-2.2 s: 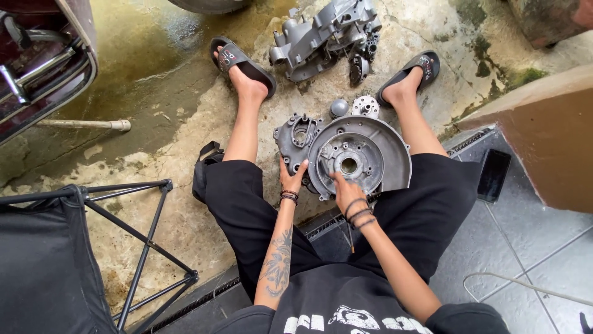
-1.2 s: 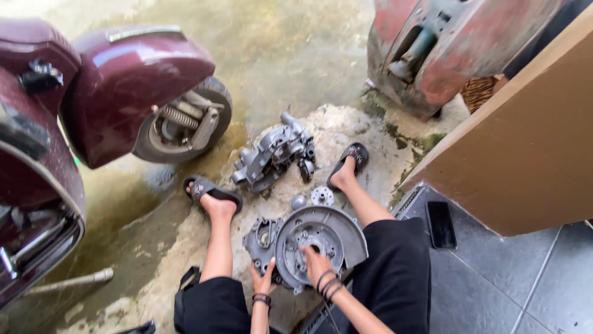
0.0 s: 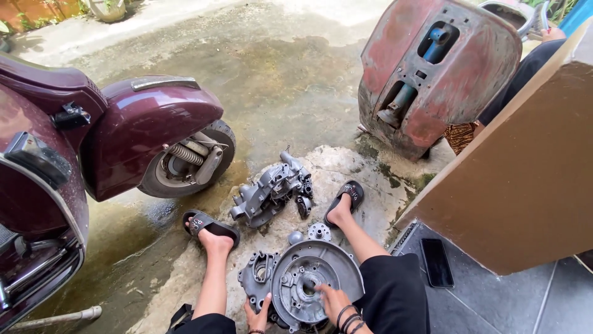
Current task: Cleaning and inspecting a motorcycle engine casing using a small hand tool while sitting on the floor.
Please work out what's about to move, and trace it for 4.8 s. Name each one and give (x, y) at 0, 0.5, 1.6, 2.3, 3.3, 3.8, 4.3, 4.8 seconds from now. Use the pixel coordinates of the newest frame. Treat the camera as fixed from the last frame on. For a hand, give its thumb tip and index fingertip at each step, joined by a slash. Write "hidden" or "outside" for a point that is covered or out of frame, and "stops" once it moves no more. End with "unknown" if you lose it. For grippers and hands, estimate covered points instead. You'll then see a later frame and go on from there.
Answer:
small black wire brush: (310, 287) (309, 299) (320, 279) (324, 295) (326, 278) (322, 270) (303, 273) (288, 311)
right hand: (323, 295)/(315, 289) (322, 307)/(313, 300) (330, 293)/(320, 285) (338, 310)/(329, 301) (337, 287)/(330, 284) (332, 280)/(326, 276) (317, 285)/(309, 277) (304, 328)/(294, 317)

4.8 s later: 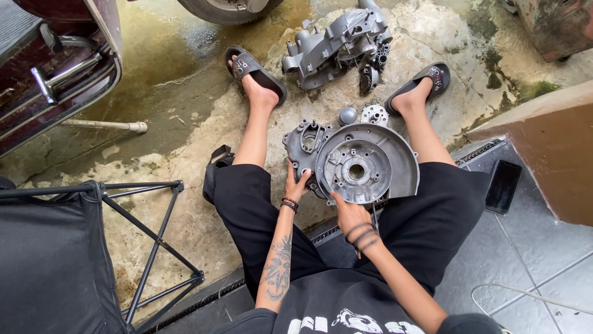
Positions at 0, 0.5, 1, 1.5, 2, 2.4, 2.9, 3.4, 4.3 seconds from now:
small black wire brush: (327, 188) (323, 185) (323, 187) (330, 157) (367, 167) (399, 176) (337, 200) (309, 139) (307, 157)
left hand: (311, 168)/(289, 159) (310, 168)/(288, 160) (308, 169)/(287, 161) (310, 169)/(289, 160) (311, 168)/(290, 160) (295, 171)/(291, 167) (331, 191)/(324, 177) (309, 154)/(315, 137) (293, 175)/(302, 163)
right hand: (339, 208)/(331, 195) (328, 204)/(325, 191) (327, 206)/(326, 196) (337, 158)/(337, 158) (385, 137)/(392, 136) (394, 174)/(394, 161) (338, 207)/(338, 190) (381, 210)/(393, 200) (365, 219)/(349, 224)

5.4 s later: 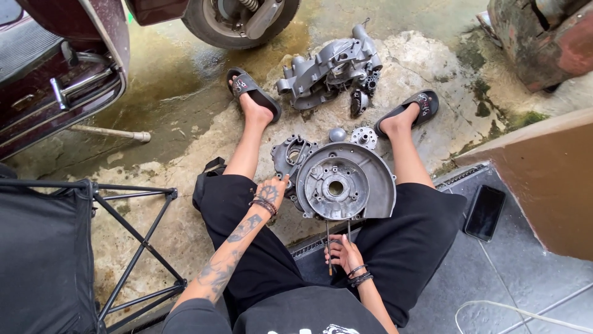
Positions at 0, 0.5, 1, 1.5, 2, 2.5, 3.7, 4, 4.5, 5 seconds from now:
small black wire brush: (292, 173) (303, 145) (270, 170) (278, 163) (273, 151) (279, 194) (272, 191) (270, 190) (329, 182) (334, 184)
left hand: (276, 185)/(287, 174) (303, 154)/(302, 160) (265, 175)/(273, 170) (275, 174)/(278, 166) (272, 160)/(273, 150) (278, 202)/(280, 192) (276, 194)/(277, 184) (268, 196)/(270, 186) (324, 199)/(327, 182) (331, 200)/(334, 182)
right hand: (343, 234)/(328, 236) (342, 233)/(327, 235) (342, 232)/(328, 235) (342, 233)/(327, 236) (342, 234)/(327, 237) (343, 234)/(327, 237) (341, 235)/(325, 239) (340, 235)/(327, 236) (343, 243)/(349, 235) (352, 247)/(367, 233)

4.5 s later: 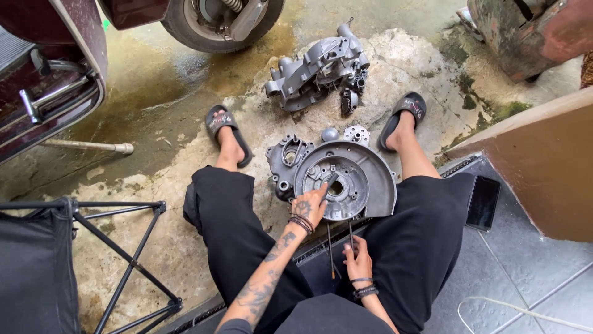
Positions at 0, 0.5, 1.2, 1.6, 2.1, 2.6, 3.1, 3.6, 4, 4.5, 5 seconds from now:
small black wire brush: (329, 184) (334, 186) (334, 190) (333, 193) (334, 198) (334, 197) (338, 188) stops
tiny metal pin: hidden hidden hidden hidden hidden (355, 114) (360, 108) (341, 141) hidden hidden hidden
left hand: (325, 202)/(326, 183) (332, 202)/(333, 183) (333, 205)/(335, 186) (335, 200)/(334, 184) (334, 201)/(336, 186) (334, 200)/(335, 186) (337, 198)/(338, 180) (339, 200)/(339, 181) (338, 201)/(339, 184) (338, 202)/(340, 184) (336, 195)/(336, 180)
right hand: (347, 245)/(352, 236) (358, 248)/(372, 233) (376, 138)/(378, 133) (365, 122)/(361, 121) (362, 119)/(354, 114) (353, 115)/(359, 114) (351, 109)/(353, 106) (342, 151)/(342, 146) stops

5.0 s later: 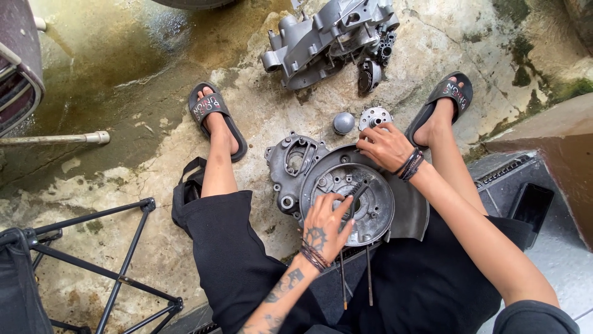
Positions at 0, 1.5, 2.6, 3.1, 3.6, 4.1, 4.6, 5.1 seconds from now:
tiny metal pin: hidden (354, 146) (357, 142) (363, 145) (355, 144) (364, 133) (357, 75) (350, 15)
left hand: (350, 220)/(351, 201) (354, 144)/(350, 135) (357, 144)/(355, 136) (360, 150)/(356, 136) (357, 152)/(356, 136) (362, 137)/(365, 128) (337, 93)/(345, 73) (350, 15)/(354, 6)
right hand: (359, 149)/(363, 146) (359, 152)/(362, 150) (358, 148)/(364, 151) (363, 146)/(374, 152) (360, 146)/(364, 148) (369, 132)/(369, 130) (390, 146)/(388, 135) (404, 178)/(400, 167)

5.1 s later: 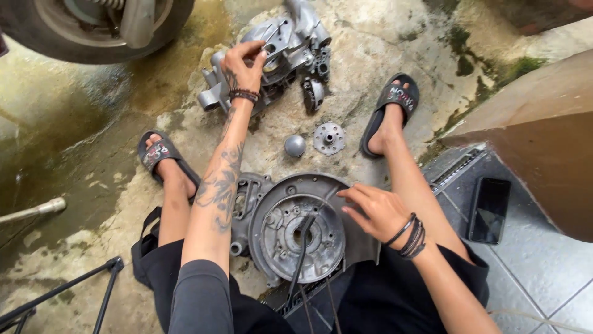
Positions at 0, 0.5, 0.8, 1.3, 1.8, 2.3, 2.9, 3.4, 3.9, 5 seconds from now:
small black wire brush: (302, 249) (302, 249) (302, 249) (302, 249) (302, 249) (302, 249) (302, 249) (302, 249) (302, 250) (326, 216)
left hand: (263, 50)/(264, 41) (272, 38)/(269, 29) (274, 37)/(271, 32) (275, 33)/(273, 30) (282, 28)/(282, 24) (307, 48)/(304, 47) (301, 38)/(301, 19) (295, 79)/(296, 57) (268, 222)/(263, 196) (292, 228)/(282, 186)
right hand: (344, 207)/(340, 195) (348, 216)/(347, 202) (347, 216)/(345, 203) (349, 216)/(347, 201) (353, 216)/(350, 201) (357, 217)/(355, 202) (359, 218)/(356, 203) (358, 202)/(357, 192) (310, 244)/(314, 228) (332, 236)/(326, 215)

